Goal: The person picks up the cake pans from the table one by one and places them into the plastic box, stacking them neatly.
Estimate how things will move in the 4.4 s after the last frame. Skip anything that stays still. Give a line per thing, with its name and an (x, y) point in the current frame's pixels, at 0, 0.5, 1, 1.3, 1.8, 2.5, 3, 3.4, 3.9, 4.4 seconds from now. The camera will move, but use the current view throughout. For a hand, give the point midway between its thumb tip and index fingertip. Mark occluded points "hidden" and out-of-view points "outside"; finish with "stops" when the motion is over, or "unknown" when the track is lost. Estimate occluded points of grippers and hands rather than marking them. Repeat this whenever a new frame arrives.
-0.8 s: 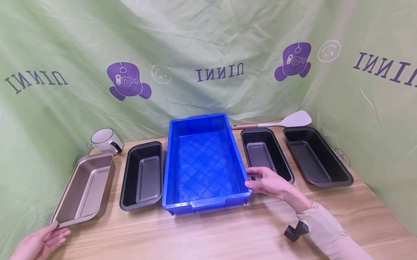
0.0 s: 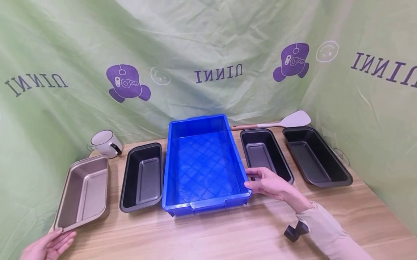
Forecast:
rose-gold loaf pan: (83, 192) (85, 170) (118, 145) (141, 132) (179, 137) (200, 150) (205, 153) (206, 155) stops
left hand: (59, 233) (61, 214) (98, 180) (123, 168) (161, 162) (182, 167) (188, 176) (187, 182) (187, 176) (172, 162)

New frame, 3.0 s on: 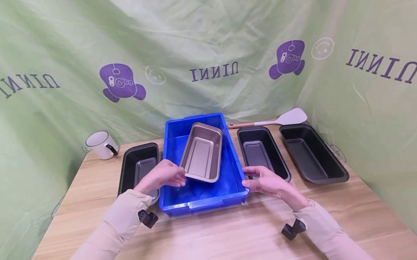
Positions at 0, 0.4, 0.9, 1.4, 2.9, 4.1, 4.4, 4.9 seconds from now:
left hand: (185, 176) (184, 182) (184, 176) (168, 163) (114, 212) (121, 213) (119, 213) (117, 210)

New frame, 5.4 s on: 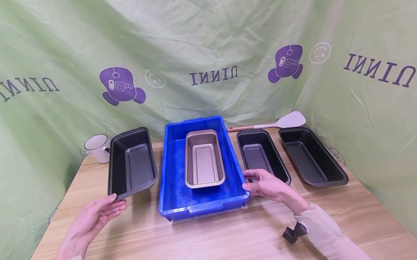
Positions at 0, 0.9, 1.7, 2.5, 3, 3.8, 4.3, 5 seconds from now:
black loaf pan: (132, 163) (165, 142) (194, 148) (203, 155) (205, 156) stops
left hand: (116, 199) (148, 176) (176, 174) (187, 180) (189, 186) (189, 179) (169, 170) (166, 180)

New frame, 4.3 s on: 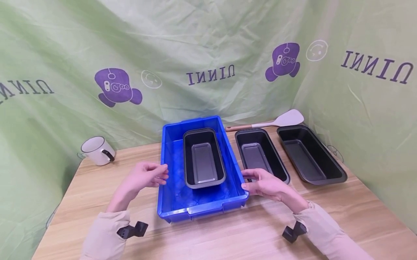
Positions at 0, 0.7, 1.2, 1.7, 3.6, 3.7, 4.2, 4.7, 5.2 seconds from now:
left hand: (167, 171) (164, 181) stops
right hand: (241, 181) (240, 180) (241, 181) (254, 166) (344, 186) (343, 187) (340, 186) (338, 187) (342, 180)

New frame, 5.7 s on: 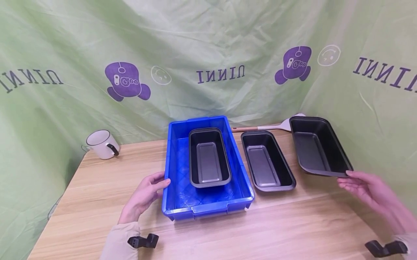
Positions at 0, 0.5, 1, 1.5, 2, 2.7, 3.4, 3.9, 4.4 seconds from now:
black loaf pan: (320, 147) (297, 134) (270, 131) (239, 133) (222, 140) (211, 150) (209, 153) (209, 157) (209, 157)
right hand: (349, 176) (328, 164) (298, 158) (265, 156) (244, 160) (229, 167) (229, 176) (231, 167) (247, 158)

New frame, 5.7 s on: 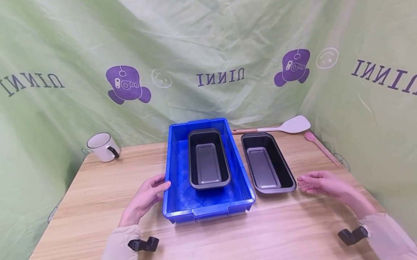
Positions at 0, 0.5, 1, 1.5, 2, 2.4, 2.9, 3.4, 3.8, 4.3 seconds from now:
black loaf pan: (268, 162) (268, 162) (268, 162) (268, 163) (267, 162) (267, 161) (269, 151) (259, 140) (240, 140) (221, 144)
right hand: (302, 182) (299, 193) (295, 192) (295, 191) (292, 191) (293, 188) (296, 179) (286, 170) (269, 168) (246, 167)

